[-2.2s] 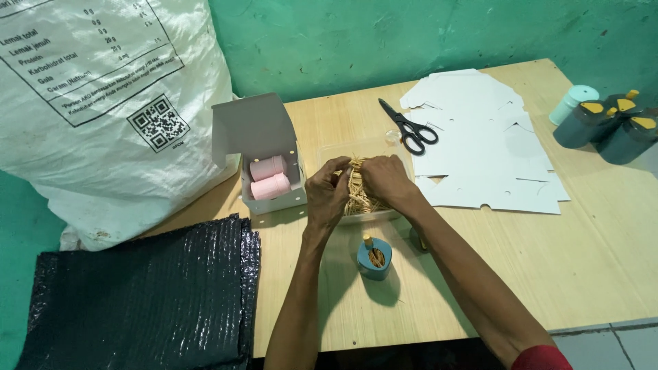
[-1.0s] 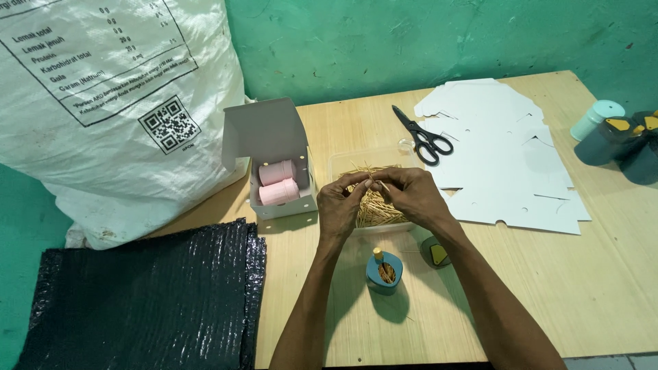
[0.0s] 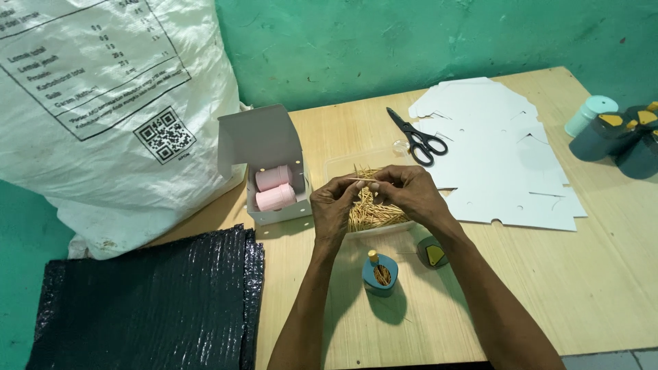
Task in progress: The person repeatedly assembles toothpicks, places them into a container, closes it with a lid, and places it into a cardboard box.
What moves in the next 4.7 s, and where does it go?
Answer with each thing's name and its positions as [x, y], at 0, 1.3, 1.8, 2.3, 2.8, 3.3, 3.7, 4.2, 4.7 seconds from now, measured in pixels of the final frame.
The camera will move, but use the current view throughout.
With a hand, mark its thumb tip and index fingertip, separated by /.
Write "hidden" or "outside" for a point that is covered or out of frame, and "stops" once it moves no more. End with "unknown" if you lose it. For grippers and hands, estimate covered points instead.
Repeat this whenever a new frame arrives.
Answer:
small bunch of toothpicks: [364, 180] [377, 190] [374, 189] [379, 192] [367, 187] [363, 185] [364, 194] [371, 190] [369, 192]
left hand: [363, 180]/[359, 175] [387, 202]/[378, 181] [383, 204]/[381, 192] [390, 211]/[384, 183] [374, 188]/[383, 189] [366, 187]/[372, 184] [368, 209]/[365, 208] [378, 199]/[383, 190] [375, 197]/[378, 190]

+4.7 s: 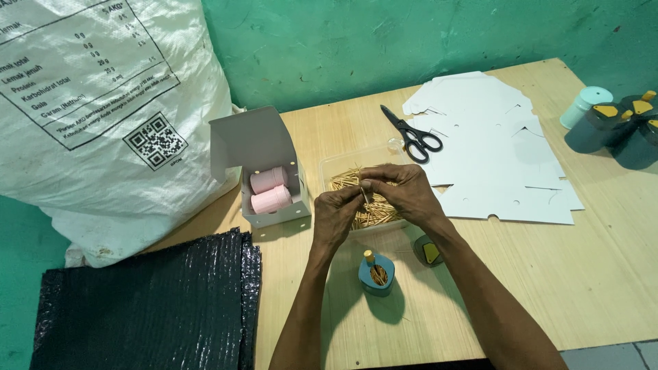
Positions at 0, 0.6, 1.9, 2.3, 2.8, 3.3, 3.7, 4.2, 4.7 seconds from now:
small bunch of toothpicks: [363, 189] [360, 181] [356, 179] [360, 177] [365, 176] [358, 176] stops
left hand: [369, 194]/[371, 188] [368, 190]/[367, 182] [358, 180]/[357, 176] [366, 183]/[364, 177] [371, 189]/[371, 182] [364, 182]/[365, 177] [360, 180]/[360, 175] stops
right hand: [363, 183]/[359, 173] [359, 191]/[357, 174] [371, 189]/[365, 180] [370, 173]/[368, 167] [365, 175]/[365, 169] [371, 163]/[369, 163] [374, 195]/[366, 188] [379, 197]/[377, 198] [377, 175]/[373, 172]

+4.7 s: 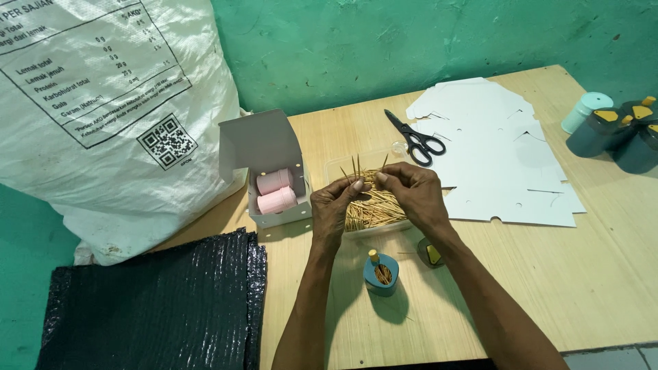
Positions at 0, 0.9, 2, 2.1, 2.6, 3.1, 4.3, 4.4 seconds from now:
small bunch of toothpicks: [357, 176] [362, 177] [369, 187] [369, 185] [369, 194] [371, 216] [375, 253] [374, 257]
left hand: [362, 181]/[363, 176] [365, 184]/[367, 178] [372, 200]/[381, 194] [373, 199]/[382, 191] [372, 200]/[381, 188] [373, 225]/[381, 215] [375, 274]/[358, 247] [374, 273]/[361, 250]
right hand: [379, 177]/[375, 174] [369, 173]/[365, 171] [366, 188]/[357, 177] [366, 186]/[358, 173] [368, 188]/[359, 181] [370, 215]/[369, 206] [385, 252]/[378, 248] [385, 258]/[376, 255]

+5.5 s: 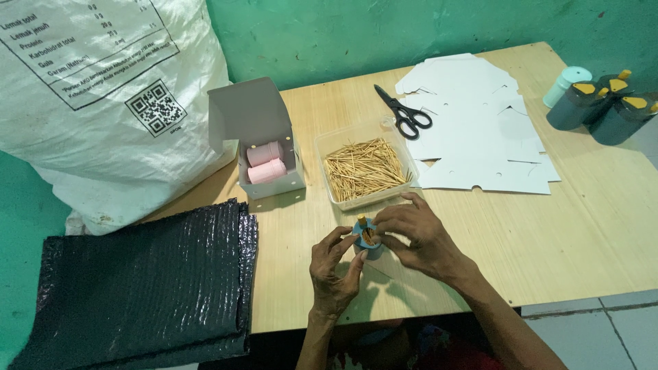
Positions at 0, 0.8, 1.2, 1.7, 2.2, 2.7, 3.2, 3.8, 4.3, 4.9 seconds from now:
small bunch of toothpicks: hidden hidden [371, 154] [352, 165] [355, 166] [351, 168] [365, 169] [365, 176] [371, 167] [365, 163]
left hand: [364, 253]/[355, 235] [332, 155]/[333, 148] [353, 164]/[349, 159] [337, 153]/[341, 150] [354, 157]/[354, 157] [352, 157]/[350, 160] [374, 175]/[368, 160] [364, 172]/[369, 164] [371, 176]/[373, 168] [366, 171]/[366, 165]
right hand: [377, 236]/[377, 233] [365, 178]/[366, 175] [376, 162]/[372, 158] [366, 172]/[359, 166] [359, 170]/[354, 164] [358, 172]/[349, 165] [356, 164]/[358, 162] [362, 170]/[362, 167] [369, 156]/[371, 153] [374, 151]/[371, 145]

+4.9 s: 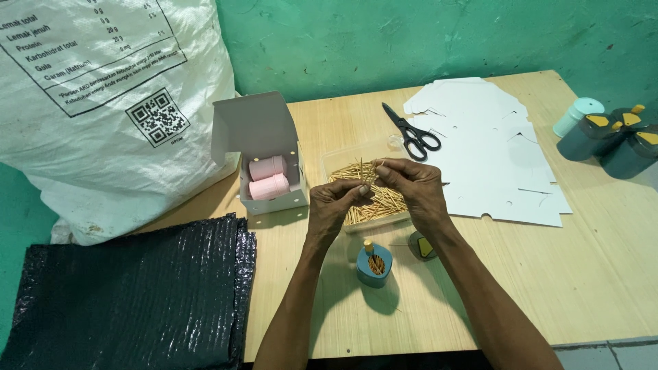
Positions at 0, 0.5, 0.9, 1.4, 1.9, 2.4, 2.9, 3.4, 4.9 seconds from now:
blue toothpick dispenser: [374, 265] [374, 265] [374, 265] [374, 265] [374, 265] [374, 265] [374, 265] [374, 265] [366, 248]
small bunch of toothpicks: [369, 179] [363, 174] [363, 174] [370, 176] [371, 175] [367, 178] [359, 192] [371, 216] hidden
left hand: [371, 187]/[370, 181] [364, 182]/[364, 178] [363, 182]/[363, 179] [370, 186]/[369, 181] [368, 187]/[369, 182] [368, 187]/[359, 165] [341, 192]/[345, 191] [352, 222]/[367, 218] [379, 262]/[358, 231]
right hand: [379, 168]/[376, 162] [383, 167]/[377, 162] [383, 167]/[377, 163] [374, 174]/[372, 170] [375, 173]/[374, 167] [372, 177]/[368, 171] [369, 194]/[366, 180] [391, 210]/[388, 207] [381, 261]/[371, 245]

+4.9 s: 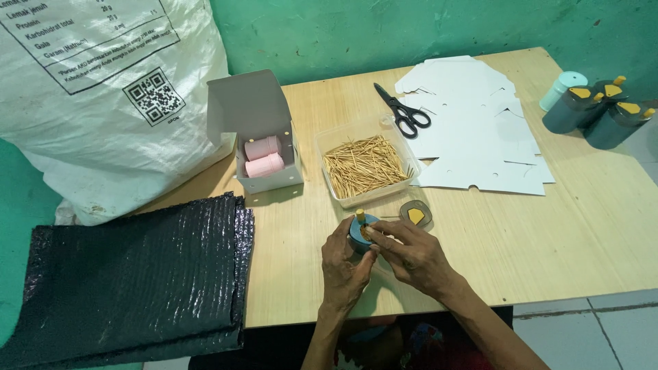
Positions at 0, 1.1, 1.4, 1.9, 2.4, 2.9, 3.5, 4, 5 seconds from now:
blue toothpick dispenser: [362, 232] [371, 224] [372, 223] [372, 225] [377, 227] [375, 224] stops
dark dispenser lid with yellow flap: [415, 215] [415, 215] [415, 215] [415, 215] [421, 215] [409, 203] [382, 203] [379, 198] [377, 198]
left hand: [377, 247]/[355, 217] [373, 247]/[356, 214] [372, 247]/[352, 213] [376, 247]/[363, 216] [381, 249]/[374, 213] [383, 245]/[375, 211] [386, 243]/[372, 211] stops
right hand: [378, 247]/[368, 231] [384, 243]/[373, 232] [382, 246]/[372, 234] [382, 243]/[376, 231] [407, 231]/[416, 201] [397, 230]/[397, 187] [374, 243]/[373, 197] [368, 252]/[374, 196] [370, 245]/[376, 201]

